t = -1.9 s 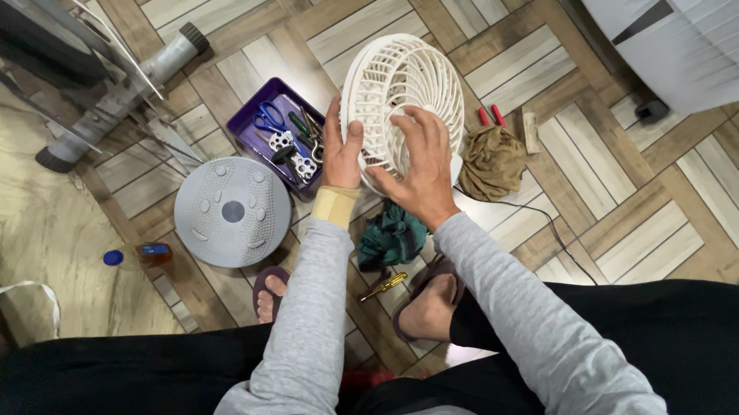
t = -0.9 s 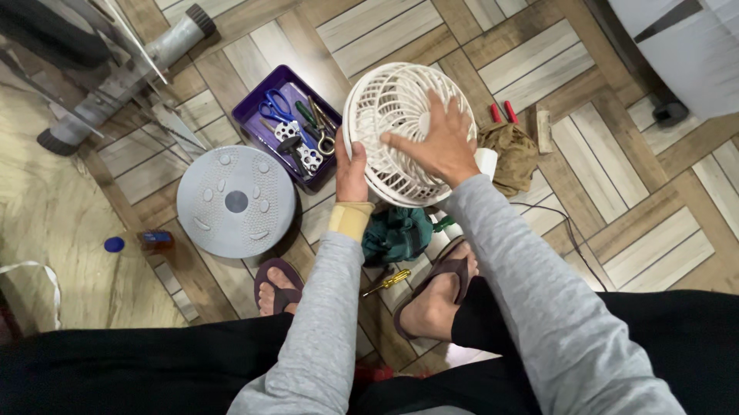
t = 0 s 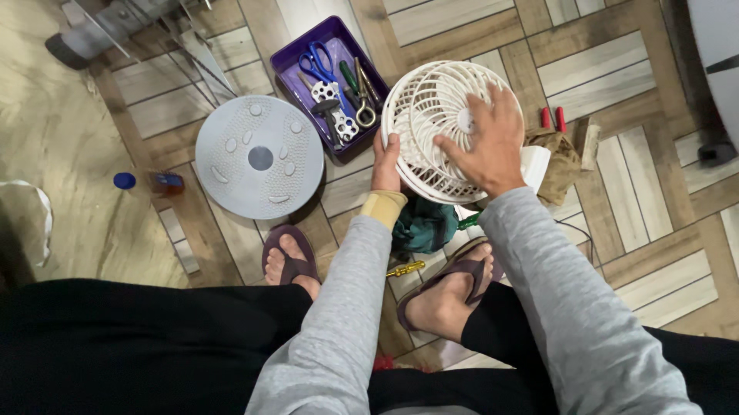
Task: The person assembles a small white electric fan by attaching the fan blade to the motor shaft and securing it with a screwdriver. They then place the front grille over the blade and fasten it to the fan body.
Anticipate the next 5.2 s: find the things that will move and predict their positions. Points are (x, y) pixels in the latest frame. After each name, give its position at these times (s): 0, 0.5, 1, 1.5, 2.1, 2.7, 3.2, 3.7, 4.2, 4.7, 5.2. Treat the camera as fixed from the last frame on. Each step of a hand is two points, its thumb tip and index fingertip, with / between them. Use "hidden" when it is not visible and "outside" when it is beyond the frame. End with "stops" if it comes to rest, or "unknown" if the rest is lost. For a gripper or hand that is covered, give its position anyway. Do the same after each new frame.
small white electric fan body: (453, 136) (451, 140) (444, 140) (440, 142) (443, 141) (438, 143) (433, 145) (431, 144) (426, 147) (430, 146) (432, 142)
white round front fan grille: (454, 131) (444, 135) (434, 136) (432, 139) (431, 136) (433, 126) (416, 137) (411, 138) (405, 142) (409, 141) (416, 137)
left hand: (392, 135)/(391, 119) (380, 138)/(392, 123) (389, 140)/(386, 122) (392, 142)/(388, 122) (377, 139)/(385, 119) (370, 143)/(380, 123) (371, 141)/(379, 122) (377, 140)/(380, 122) (381, 143)/(380, 122) (381, 144)/(380, 124) (388, 139)/(380, 121)
right hand: (436, 141)/(472, 93) (405, 167)/(422, 110) (407, 169)/(417, 116) (405, 171)/(413, 118) (408, 182)/(412, 112) (410, 173)/(409, 97) (404, 180)/(398, 101) (400, 184)/(391, 110) (399, 188)/(385, 113) (396, 189)/(388, 113) (402, 185)/(395, 113)

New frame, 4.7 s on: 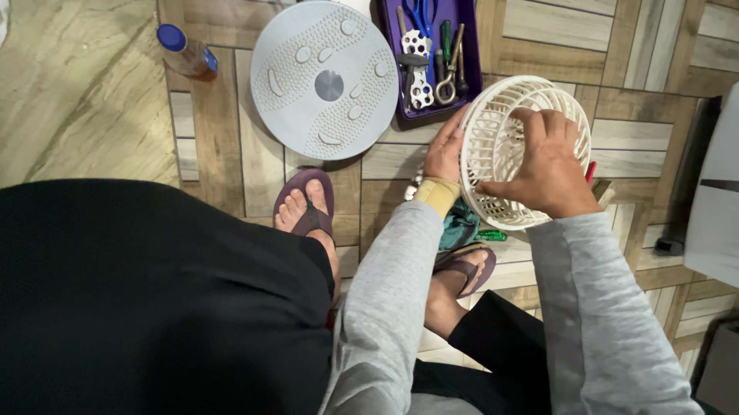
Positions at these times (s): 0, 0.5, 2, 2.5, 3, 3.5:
small white electric fan body: (513, 157) (518, 154) (608, 164) (695, 211) (663, 204) (627, 219)
white round front fan grille: (527, 152) (534, 151) (613, 197) (689, 243) (660, 221) (623, 232)
left hand: (462, 129)/(469, 107) (476, 130)/(471, 105) (667, 226)/(698, 189) (676, 238)/(688, 195) (657, 216)/(670, 171) (655, 192)/(653, 169)
right hand: (482, 192)/(519, 111) (488, 190)/(525, 115) (581, 189)/(577, 159) (637, 228)/(643, 210) (575, 221)/(689, 226) (577, 217)/(672, 229)

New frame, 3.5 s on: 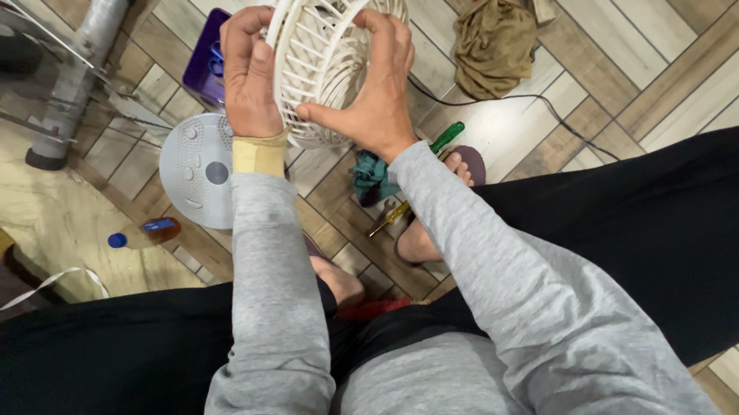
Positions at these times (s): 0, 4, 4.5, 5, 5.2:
left hand: (263, 43)/(273, 19) (268, 27)/(273, 13) (275, 34)/(277, 18) (309, 48)/(285, 13) (307, 44)/(284, 7)

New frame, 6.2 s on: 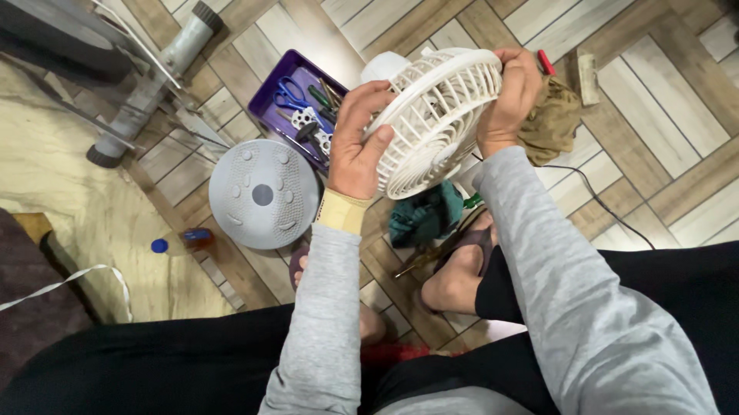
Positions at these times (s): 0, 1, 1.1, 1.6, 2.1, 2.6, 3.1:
small white electric fan body: (420, 108) (418, 112) (415, 113) (417, 115) (432, 108) (453, 115) (432, 150)
white round front fan grille: (441, 134) (434, 148) (432, 148) (432, 148) (452, 141) (471, 142) (460, 164)
left hand: (392, 127)/(392, 100) (420, 166)/(389, 120) (418, 168)/(382, 122) (402, 170)/(360, 131) (416, 172)/(374, 141) (415, 138)/(409, 123) (420, 138)/(417, 124)
right hand: (515, 61)/(492, 59) (444, 101)/(458, 91) (447, 100)/(460, 91) (400, 140)/(413, 104) (450, 100)/(468, 88) (528, 89)/(535, 90) (511, 106)/(513, 109)

